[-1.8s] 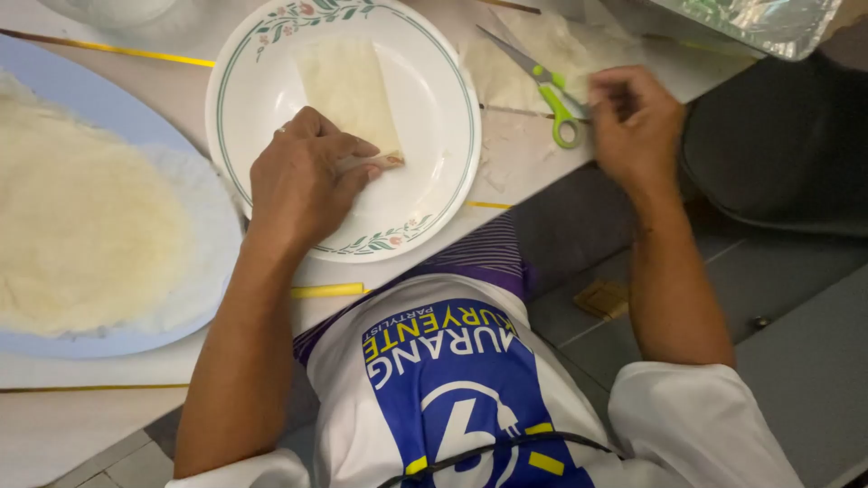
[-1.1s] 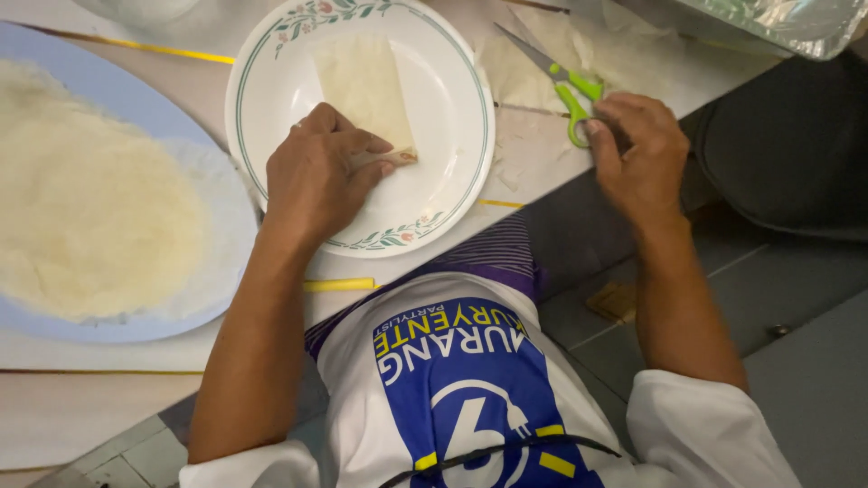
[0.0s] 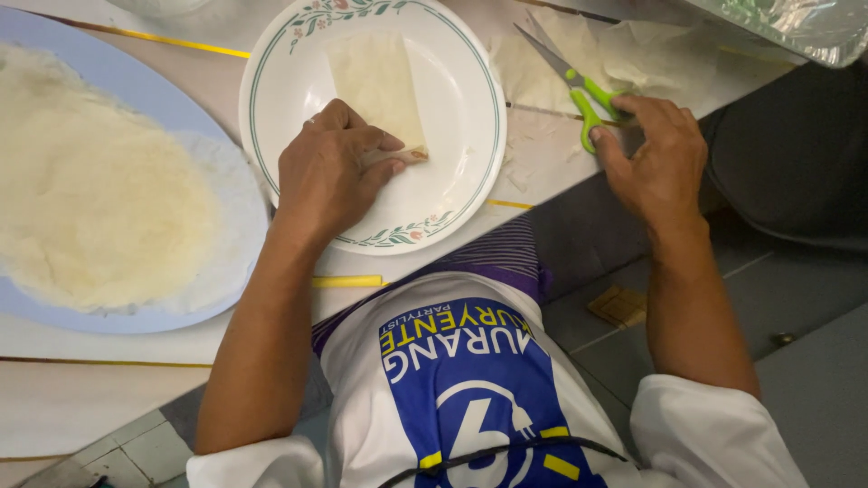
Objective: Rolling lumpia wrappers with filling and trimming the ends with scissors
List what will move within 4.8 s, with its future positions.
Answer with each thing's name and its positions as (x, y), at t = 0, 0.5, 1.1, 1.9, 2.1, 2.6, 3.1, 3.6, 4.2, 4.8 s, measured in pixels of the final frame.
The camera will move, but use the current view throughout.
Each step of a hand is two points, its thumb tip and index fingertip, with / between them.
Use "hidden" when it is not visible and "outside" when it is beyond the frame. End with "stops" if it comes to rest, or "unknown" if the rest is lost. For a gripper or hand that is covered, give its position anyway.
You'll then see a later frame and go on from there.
green-handled scissors: (576, 83) (574, 91) (566, 100) (587, 102) (568, 147) (499, 164) (485, 169) stops
right hand: (599, 133)/(615, 101) (603, 142)/(614, 113) (592, 152)/(606, 117) (605, 160)/(615, 110) (586, 207)/(584, 149) (539, 207)/(522, 156) (532, 202)/(510, 163) (527, 201)/(504, 159) (532, 197)/(511, 160) (536, 195)/(511, 154)

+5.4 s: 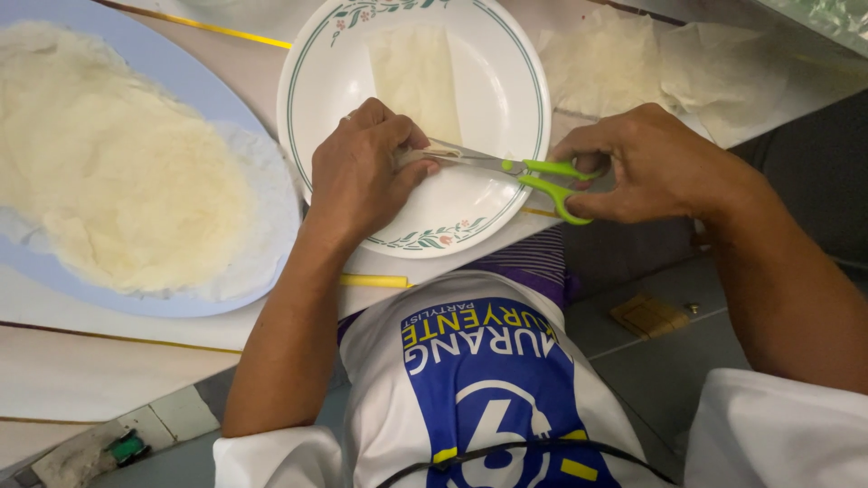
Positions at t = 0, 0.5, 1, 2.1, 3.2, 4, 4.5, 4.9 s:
green-handled scissors: (518, 168) (520, 166) (517, 167) (514, 166) (508, 166) (570, 129) (615, 85) (605, 83)
left hand: (431, 166)/(419, 150) (432, 165)/(418, 151) (432, 165)/(417, 152) (433, 168)/(412, 134) (434, 169)/(422, 136) stops
right hand: (575, 207)/(551, 160) (578, 200)/(551, 161) (572, 208)/(553, 162) (570, 205)/(551, 171) (569, 202)/(550, 174) (616, 182)/(601, 136) (633, 135)/(649, 102) (602, 126)/(589, 99)

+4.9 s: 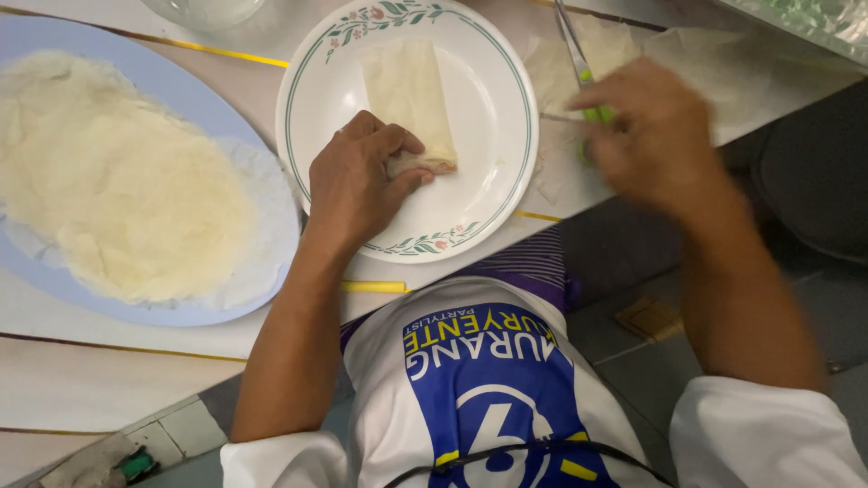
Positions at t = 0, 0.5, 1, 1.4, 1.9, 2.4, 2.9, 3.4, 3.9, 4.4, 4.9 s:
left hand: (425, 176)/(417, 151) (418, 172)/(416, 154) (419, 172)/(415, 154) (425, 175)/(414, 155) (416, 173)/(415, 156) (406, 178)/(411, 155) (406, 178)/(411, 149) (391, 182)/(401, 160) (391, 175)/(398, 158) (388, 183)/(392, 151) (389, 171)/(395, 168)
right hand: (589, 130)/(574, 105) (461, 160)/(461, 158) (561, 119)/(563, 121) (489, 174)/(493, 129) (444, 168)/(440, 153) (443, 164)/(438, 153) (439, 170)/(437, 156) (435, 177)/(433, 147) (425, 168)/(424, 145) (425, 165)/(424, 152) (425, 166)/(424, 153)

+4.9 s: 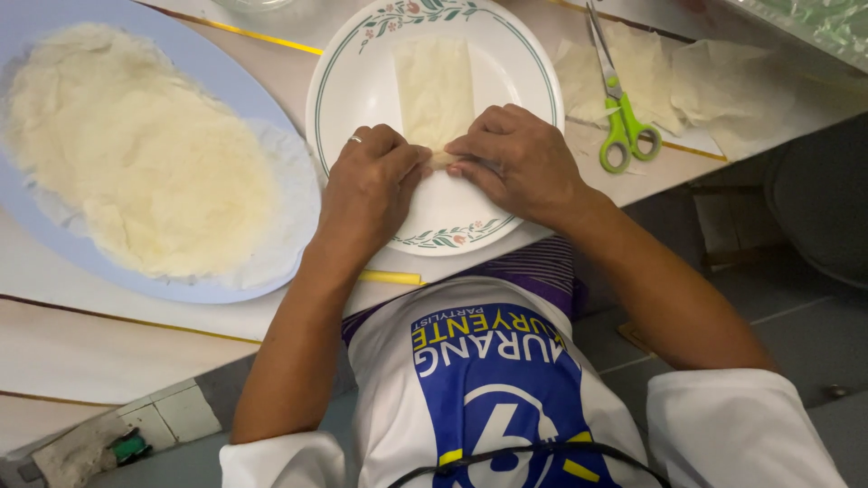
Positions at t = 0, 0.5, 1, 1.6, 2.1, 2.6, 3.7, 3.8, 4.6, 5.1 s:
left hand: (417, 163)/(422, 160) (426, 162)/(433, 155) (425, 168)/(431, 148) (423, 161)/(427, 159) (420, 173)/(407, 136) (418, 170)/(411, 141) (416, 165)/(414, 140) (416, 164)/(414, 143) (430, 164)/(432, 150) (428, 159)/(430, 148)
right hand: (453, 160)/(452, 146) (453, 164)/(449, 150) (455, 160)/(453, 149) (454, 155)/(453, 145) (457, 155)/(453, 143) (457, 156)/(452, 145) (457, 157)/(453, 143) (457, 156)/(453, 142) (468, 164)/(462, 131) (463, 163)/(461, 139)

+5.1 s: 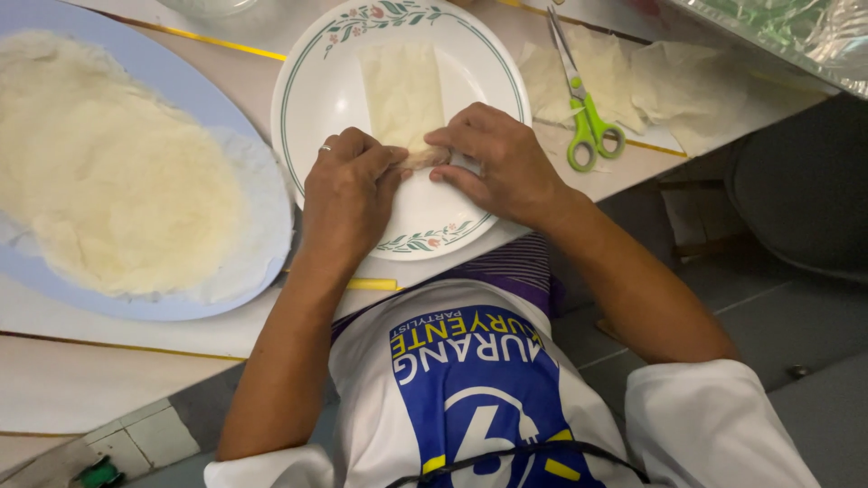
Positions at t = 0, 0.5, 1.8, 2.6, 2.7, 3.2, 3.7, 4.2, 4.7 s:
left hand: (399, 164)/(400, 152) (406, 164)/(411, 143) (406, 151)/(413, 142) (410, 152)/(417, 143) (409, 150)/(416, 141) (405, 145)/(414, 142) (408, 143)/(414, 143) (406, 154)/(413, 140) (412, 146)/(410, 118)
right hand: (434, 167)/(431, 143) (431, 161)/(429, 152) (438, 157)/(436, 143) (432, 155)/(429, 149) (432, 154)/(429, 148) (443, 158)/(433, 127) (433, 154)/(432, 139) (430, 143)/(425, 137) (425, 143)/(427, 141)

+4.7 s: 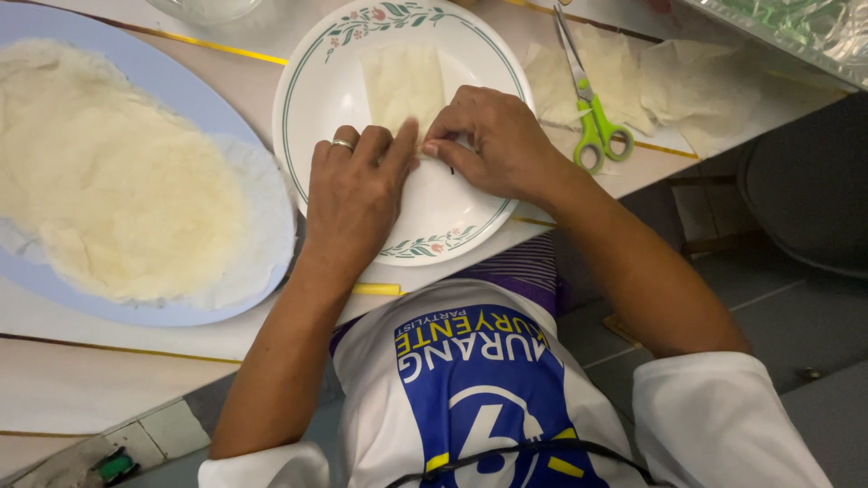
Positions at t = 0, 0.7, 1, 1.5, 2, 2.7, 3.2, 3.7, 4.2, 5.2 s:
left hand: (415, 151)/(412, 122) (398, 152)/(415, 136) (412, 151)/(416, 141) (406, 150)/(409, 126) (409, 149)/(413, 139) (389, 152)/(420, 130) (405, 146)/(412, 136) (407, 144)/(408, 134) (408, 148)/(410, 133) (406, 141)/(410, 133)
right hand: (428, 146)/(430, 145) (451, 145)/(441, 126) (442, 153)/(433, 138) (430, 147)/(425, 141) (434, 144)/(429, 131) (435, 142)/(433, 138) (437, 148)/(432, 141) (434, 150)/(435, 141) (430, 145)/(434, 137) (440, 149)/(434, 131)

